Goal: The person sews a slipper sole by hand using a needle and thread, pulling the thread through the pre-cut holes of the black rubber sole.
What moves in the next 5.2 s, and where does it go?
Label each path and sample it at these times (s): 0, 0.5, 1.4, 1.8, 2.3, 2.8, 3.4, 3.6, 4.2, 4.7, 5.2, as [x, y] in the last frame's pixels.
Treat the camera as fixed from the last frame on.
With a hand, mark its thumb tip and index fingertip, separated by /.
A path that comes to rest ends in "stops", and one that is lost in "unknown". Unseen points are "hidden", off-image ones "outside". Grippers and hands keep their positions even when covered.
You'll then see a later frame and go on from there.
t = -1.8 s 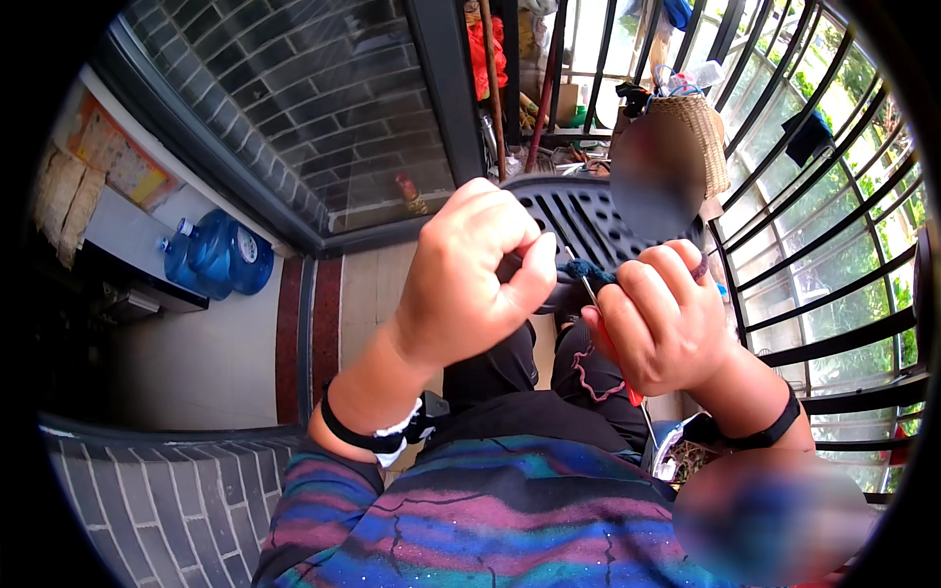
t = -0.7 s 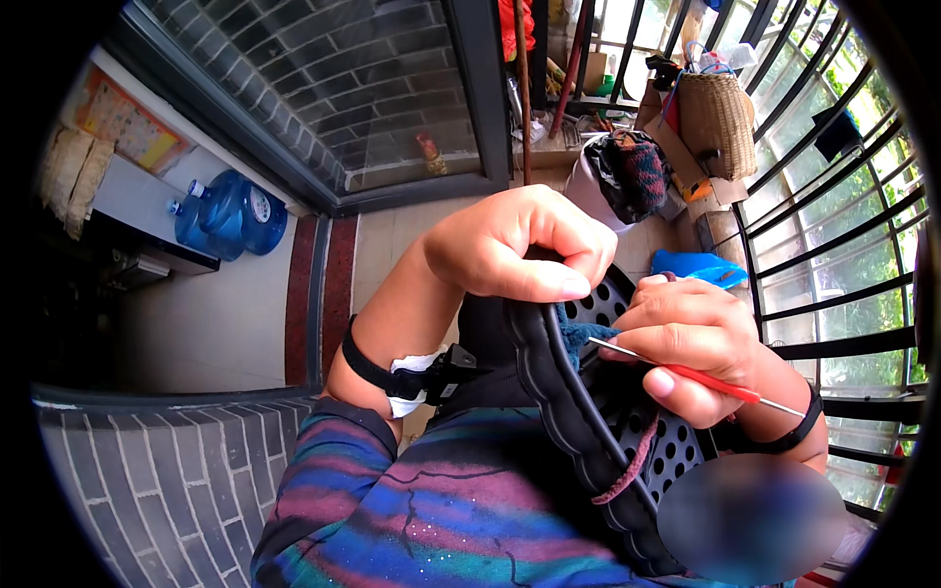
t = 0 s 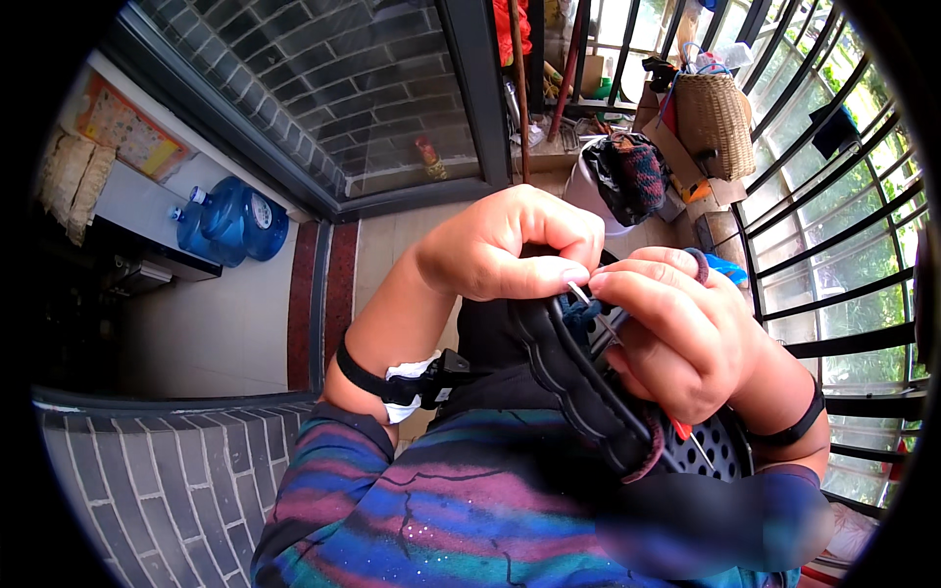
black rubber slipper sole: [615, 394] [597, 299] [602, 318] [601, 319] [606, 326] [616, 320] [609, 311] [609, 305] [612, 301] [628, 242] [635, 208]
red-handled hook needle: [650, 382] [660, 366] [648, 365] [641, 369] [648, 365] [650, 355] [636, 393] [637, 399] [631, 403] [643, 367] [620, 355]
blue and pink yarn: [581, 313] [591, 286] [588, 368] [587, 369] [588, 376] [594, 369] [594, 363] [597, 363] [603, 364] [608, 323] [610, 275]
left hand: [576, 285]/[537, 282] [557, 254]/[527, 263] [549, 370]/[551, 365] [550, 384]/[557, 374] [537, 404]/[548, 390] [544, 401]/[559, 384] [559, 390]/[571, 366] [561, 386]/[595, 343] [572, 384]/[580, 356] [596, 338]/[600, 310] [600, 316]/[608, 291]
right hand: [609, 352]/[626, 325] [618, 377]/[637, 307] [619, 372]/[608, 377] [614, 375]/[604, 378] [624, 374]/[615, 385] [622, 367]/[619, 381] [611, 391]/[617, 383] [612, 395]/[614, 378] [611, 394]/[617, 376] [600, 343]/[634, 292] [611, 323]/[633, 292]

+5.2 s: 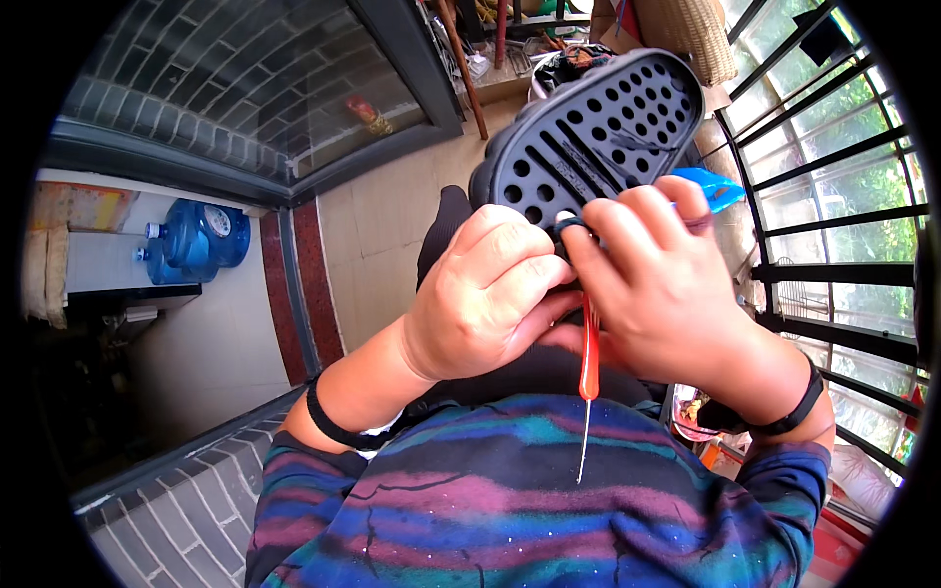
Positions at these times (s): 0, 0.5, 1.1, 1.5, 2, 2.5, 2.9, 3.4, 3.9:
black rubber slipper sole: [588, 144] [571, 122] [570, 115] [571, 98] [577, 60] [565, 180] [579, 305] [597, 302] [581, 206]
red-handled hook needle: [590, 350] [610, 312] [617, 311] [620, 326] [606, 334] [656, 363] [698, 349] [619, 411] [611, 375]
blue and pink yarn: [566, 243] [599, 223] [598, 217] [601, 238] [719, 179] [565, 279] [565, 352] [560, 338] [576, 270]
left hand: [561, 295]/[563, 269] [559, 268]/[561, 245] [558, 254]/[543, 227] [555, 290]/[540, 268] [552, 276]/[551, 259] [514, 317]/[500, 291] [499, 381]/[492, 346] [498, 362]/[486, 330] [522, 327]/[510, 304]
right hand: [575, 306]/[600, 262] [600, 289]/[639, 303] [610, 305]/[632, 288] [611, 298]/[629, 267] [582, 243]/[603, 192] [618, 360]/[632, 326] [676, 348]/[624, 356] [573, 420]/[596, 365] [590, 332]/[614, 270]

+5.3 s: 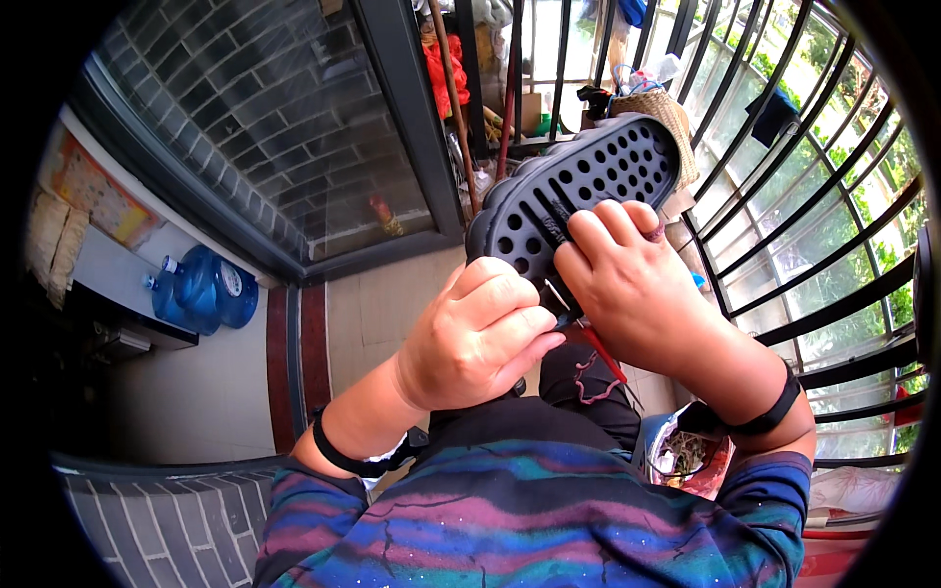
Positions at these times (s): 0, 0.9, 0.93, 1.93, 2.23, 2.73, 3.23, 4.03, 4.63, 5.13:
black rubber slipper sole: [573, 194] [576, 182] [577, 181] [551, 342] [592, 400] [572, 460] [566, 454] [550, 393] [570, 278] [551, 328]
red-handled hook needle: [600, 350] [595, 371] [593, 371] [606, 378] [608, 355] [576, 403] [626, 389] [598, 388] [601, 350] [610, 383]
blue and pink yarn: [570, 316] [567, 259] [562, 257] [549, 307] [526, 300] [507, 345] [510, 372] [520, 336] [562, 306] [557, 379]
left hand: [546, 341]/[545, 323] [553, 320]/[551, 303] [554, 321]/[552, 304] [509, 316]/[505, 307] [483, 301]/[490, 297] [463, 341]/[483, 340] [457, 363]/[475, 358] [477, 355]/[478, 339] [528, 324]/[516, 315] [533, 406]/[527, 389]
right hand: [573, 305]/[583, 275] [569, 345]/[561, 280] [565, 343]/[560, 282] [585, 346]/[573, 317] [572, 330]/[548, 304] [540, 369]/[521, 343] [580, 399]/[551, 378] [575, 370]/[590, 357] [582, 342]/[590, 327] [587, 387]/[573, 385]

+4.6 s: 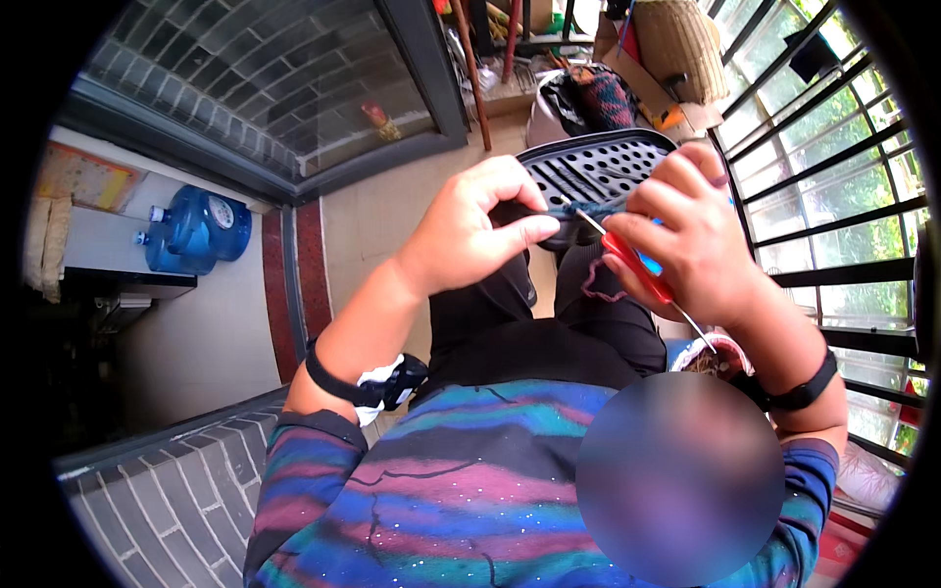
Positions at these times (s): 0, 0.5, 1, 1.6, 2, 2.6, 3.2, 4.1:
black rubber slipper sole: [600, 176] [572, 237] [584, 253] [591, 252] [592, 250] [587, 243] [587, 235] [590, 233]
red-handled hook needle: [640, 270] [640, 309] [632, 304] [631, 299] [622, 310] [631, 348] [627, 359] [630, 350]
blue and pink yarn: [591, 210] [578, 299] [576, 315] [575, 320] [571, 313] [577, 309] [585, 307] [589, 298]
left hand: [546, 231]/[531, 219] [549, 330]/[543, 310] [532, 350]/[539, 328] [517, 363]/[536, 342] [526, 354]/[541, 333] [542, 339]/[569, 293] [552, 330]/[562, 303] [557, 324]/[562, 293]
right hand: [616, 258]/[626, 239] [613, 311]/[597, 307] [605, 312]/[592, 319] [600, 308]/[592, 326] [592, 320]/[592, 325] [594, 344]/[592, 324] [602, 345]/[600, 322] [602, 338]/[601, 312]

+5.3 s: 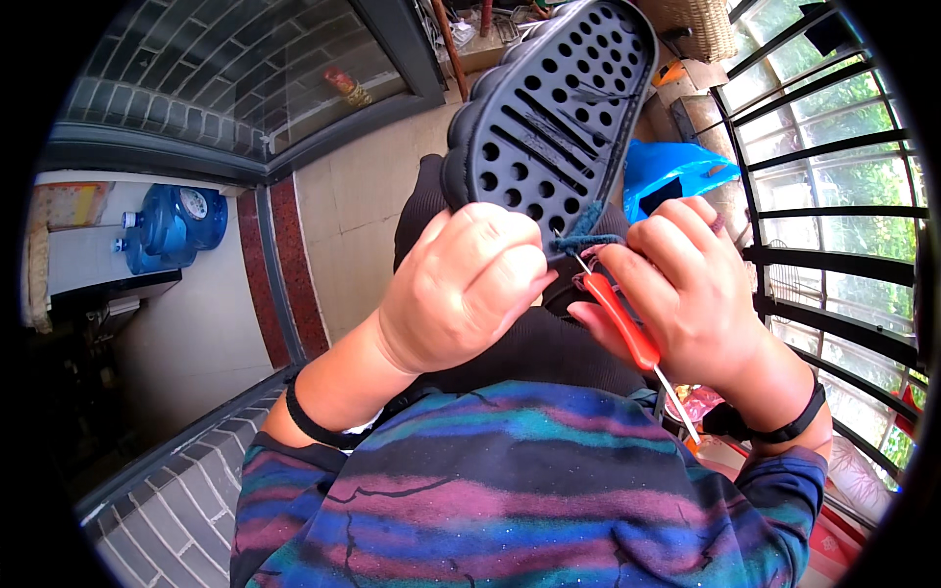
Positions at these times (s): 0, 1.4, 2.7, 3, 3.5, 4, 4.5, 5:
black rubber slipper sole: [551, 129] [592, 221] [588, 255] [591, 252] [587, 234] [586, 245] [582, 253] [592, 245]
red-handled hook needle: [620, 320] [690, 336] [684, 363] [648, 383] [624, 373] [604, 363] [637, 367] [628, 365]
blue and pink yarn: [585, 237] [576, 303] [563, 344] [562, 332] [586, 320] [563, 294] [582, 315] [579, 317]
left hand: [539, 275]/[530, 266] [514, 342]/[495, 304] [498, 363]/[503, 344] [507, 365]/[510, 344] [512, 358]/[514, 344] [524, 361]/[537, 337] [531, 355]/[545, 310] [538, 325]/[555, 297]
right hand: [596, 302]/[621, 263] [634, 339]/[610, 313] [636, 377]/[617, 348] [601, 382]/[598, 338] [594, 360]/[619, 321] [554, 369]/[574, 305] [594, 369]/[613, 340] [584, 370]/[602, 340]

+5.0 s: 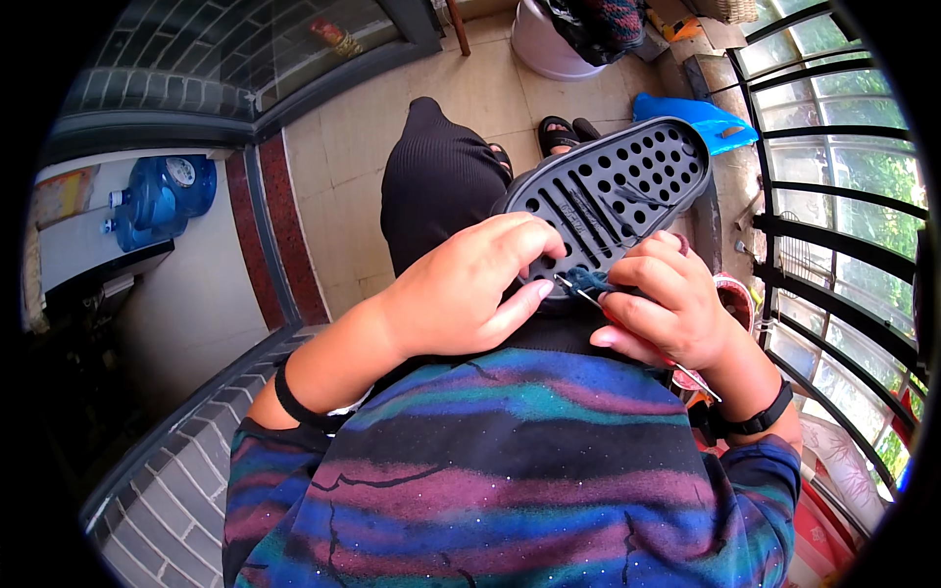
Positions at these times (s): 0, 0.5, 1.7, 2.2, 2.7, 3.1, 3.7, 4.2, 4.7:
black rubber slipper sole: [606, 198] [616, 195] [612, 200] [622, 206] [635, 203] [618, 190] [609, 190] [607, 180] [608, 156]
red-handled hook needle: [641, 337] [652, 326] [678, 313] [669, 314] [667, 306] [654, 314] [646, 348] [641, 346] [636, 332]
blue and pink yarn: [588, 279] [592, 278] [607, 279] [594, 295] [595, 299] [591, 288] [596, 285] [598, 278] [592, 247]
left hand: [541, 287]/[562, 256] [562, 280]/[558, 267] [550, 311]/[560, 286] [523, 317]/[541, 300] [526, 322]/[545, 305] [536, 312]/[545, 293] [542, 305]/[572, 273] [546, 298]/[569, 267] [545, 285]/[566, 263]
right hand: [592, 339]/[614, 308] [604, 343]/[616, 305] [629, 322]/[640, 300] [623, 327]/[632, 316] [613, 320]/[631, 317] [602, 321]/[624, 315] [601, 330]/[623, 318] [604, 326]/[623, 311] [590, 304]/[619, 255]

